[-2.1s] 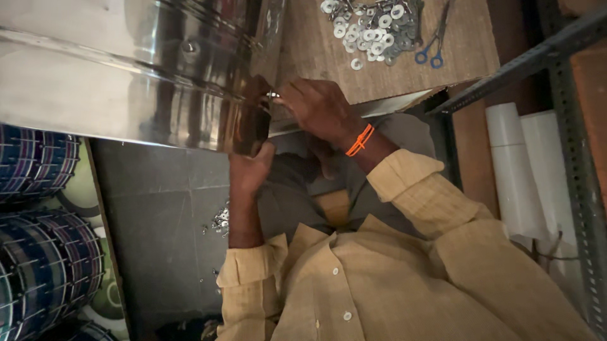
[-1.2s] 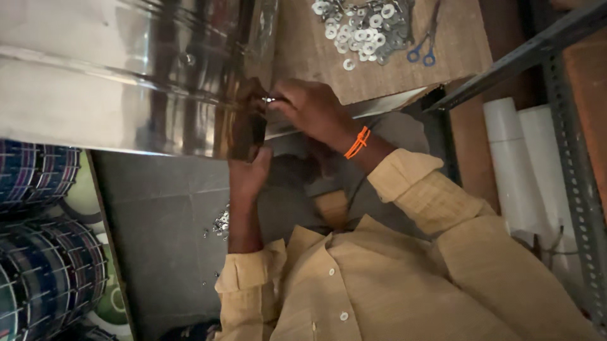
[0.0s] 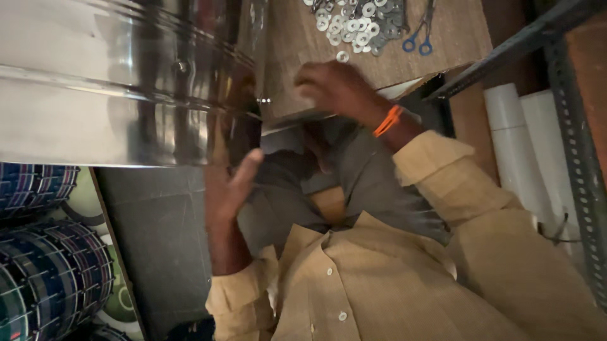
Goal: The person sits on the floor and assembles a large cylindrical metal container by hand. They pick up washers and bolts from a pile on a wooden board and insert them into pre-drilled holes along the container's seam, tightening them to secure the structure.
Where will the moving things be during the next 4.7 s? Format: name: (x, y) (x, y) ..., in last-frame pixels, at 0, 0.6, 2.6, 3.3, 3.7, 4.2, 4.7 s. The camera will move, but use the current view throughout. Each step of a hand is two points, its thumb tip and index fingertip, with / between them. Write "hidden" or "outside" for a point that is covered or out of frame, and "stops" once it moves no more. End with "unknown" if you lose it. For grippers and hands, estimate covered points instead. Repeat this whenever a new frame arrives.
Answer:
large steel cylinder shell: (133, 81) (160, 45) (123, 64) (145, 73) (135, 83) (143, 68) (130, 62)
left hand: (253, 156)/(223, 133) (258, 148)/(258, 149) (244, 170)/(244, 165) (233, 169)/(245, 167) (270, 167)/(258, 186) (279, 164)/(271, 187) (253, 166)/(239, 171)
right hand: (302, 94)/(303, 84) (358, 16)/(353, 8) unknown

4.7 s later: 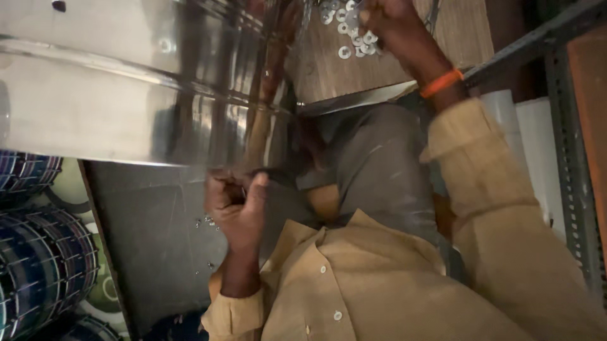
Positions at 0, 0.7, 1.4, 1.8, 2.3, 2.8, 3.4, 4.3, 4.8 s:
large steel cylinder shell: (152, 76) (97, 167) (97, 167) (97, 167) (97, 167) (103, 114) (74, 124) (81, 40) (100, 26)
small steel bolt: hidden (314, 184) (313, 188) (294, 191) (287, 185) (280, 96) (251, 99) (260, 106) (298, 108)
flat metal washer: hidden (273, 190) (273, 186) (280, 183) (291, 184) (277, 151) (255, 98) (280, 105) (292, 108)
left hand: (262, 175)/(247, 180) (270, 196)/(264, 190) (268, 193)/(265, 184) (274, 193)/(269, 187) (287, 200)/(282, 194) (195, 130)/(202, 111) (224, 117)/(232, 91) (264, 90)/(268, 76) (289, 104)/(291, 87)
right hand: (359, 15)/(359, 18) (282, 189)/(283, 185) (325, 192)/(318, 179) (304, 202)/(308, 192) (303, 195)/(302, 181) (301, 102)/(299, 91) (266, 99)/(258, 87) (266, 113)/(263, 100) (302, 112)/(301, 97)

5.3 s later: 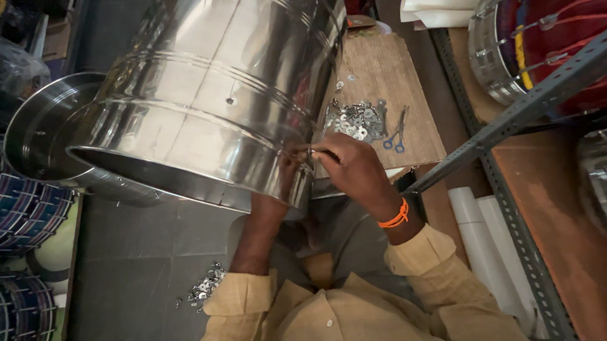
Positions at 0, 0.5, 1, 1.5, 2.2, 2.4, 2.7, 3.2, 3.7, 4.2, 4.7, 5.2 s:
large steel cylinder shell: (220, 87) (218, 91) (211, 91) (210, 89) (219, 87) (216, 85) (218, 82) (216, 88) (218, 123) (210, 123) (212, 118) (209, 116)
small steel bolt: (314, 151) (312, 152) (306, 153) (305, 154) (313, 149) (312, 148) (313, 149) (311, 149) (298, 158) (297, 160) (295, 157) (298, 153)
left hand: (298, 164)/(303, 150) (304, 157)/(307, 150) (300, 156)/(305, 146) (298, 161)/(300, 147) (300, 162)/(303, 141) (301, 167)/(307, 148) (297, 167)/(302, 147) (303, 172)/(299, 140) (292, 171)/(287, 139) (292, 169)/(270, 136) (290, 164)/(278, 140) (290, 167)/(281, 142)
right hand: (317, 156)/(315, 147) (317, 155)/(315, 146) (311, 159)/(311, 146) (308, 159)/(311, 147) (317, 155)/(319, 141) (317, 154)/(321, 143) (314, 154)/(326, 148) (314, 156)/(324, 150) (300, 161)/(309, 157) (299, 162)/(309, 158) (296, 161)/(307, 156) (300, 155)/(308, 158)

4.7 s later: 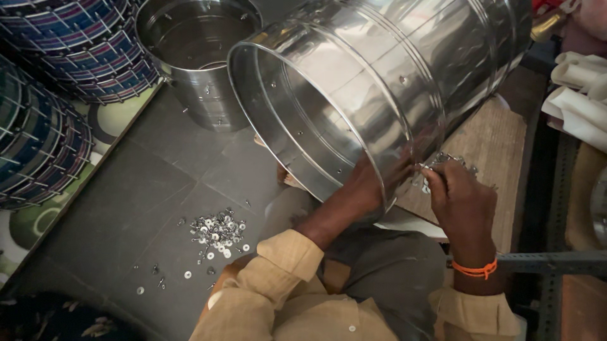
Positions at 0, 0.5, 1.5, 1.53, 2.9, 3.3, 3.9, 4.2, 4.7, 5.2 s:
large steel cylinder shell: (379, 85) (380, 81) (375, 83) (375, 83) (380, 85) (377, 101) (362, 96) (371, 93) (366, 86) (363, 86)
small steel bolt: (424, 166) (427, 164) (424, 167) (426, 167) (427, 168) (433, 174) (449, 176) (448, 181) (450, 188) (443, 178)
left hand: (410, 168)/(416, 141) (411, 170)/(420, 145) (415, 164)/(414, 154) (415, 165)/(415, 155) (414, 169)/(421, 159) (412, 181)/(425, 164) (402, 190)/(416, 168) (406, 198)/(434, 174) (375, 201)/(393, 182) (386, 191)/(411, 173)
right hand: (423, 170)/(435, 172) (430, 166)/(433, 174) (428, 167)/(432, 169) (427, 170)/(435, 166) (430, 178)/(437, 172) (433, 180)/(439, 185) (461, 180)/(454, 185) (452, 182)/(447, 203) (451, 198)/(464, 191) (446, 180)/(447, 191)

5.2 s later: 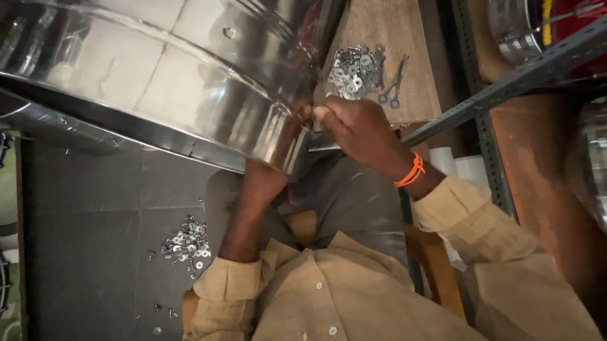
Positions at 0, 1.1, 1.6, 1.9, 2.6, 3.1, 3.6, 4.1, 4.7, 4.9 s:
large steel cylinder shell: (175, 66) (178, 65) (196, 61) (211, 62) (187, 66) (168, 66) (176, 57) (197, 59) (210, 49) (220, 46)
small steel bolt: (314, 111) (304, 104) (327, 115) (334, 125) (319, 110) (295, 102) (315, 104) (314, 90) stops
left hand: (281, 152)/(290, 122) (252, 128)/(244, 125) (313, 144)/(312, 138) (323, 147)/(319, 135) (288, 137)/(285, 134) (255, 125)/(257, 118) (295, 124)/(299, 121) (319, 162)/(290, 162) (307, 145)/(289, 151) (312, 136)/(297, 130)
right hand: (317, 113)/(328, 119) (332, 140)/(336, 124) (335, 118)/(331, 110) (339, 119)/(344, 138) (337, 115)/(331, 100) (307, 100)/(322, 94) (329, 104)/(331, 123) (383, 137)/(384, 138) (386, 91)/(387, 86) (379, 74)/(378, 68)

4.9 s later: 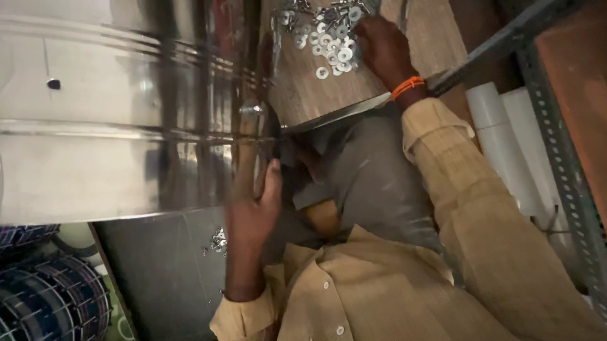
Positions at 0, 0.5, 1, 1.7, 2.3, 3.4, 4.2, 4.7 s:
large steel cylinder shell: (138, 104) (141, 124) (135, 114) (132, 114) (105, 119) (125, 133) (135, 142) (138, 137)
left hand: (276, 166)/(263, 157) (271, 210)/(292, 202) (254, 210)/(248, 194) (222, 199)/(218, 190) (233, 206)/(228, 199) (248, 201)/(247, 203) (244, 198)/(250, 195) (239, 203)/(245, 199)
right hand: (361, 38)/(358, 29) (327, 20)/(332, 19) outside/(354, 5) (338, 25)/(335, 18) (340, 39)/(342, 45) (325, 93)/(321, 83) unknown

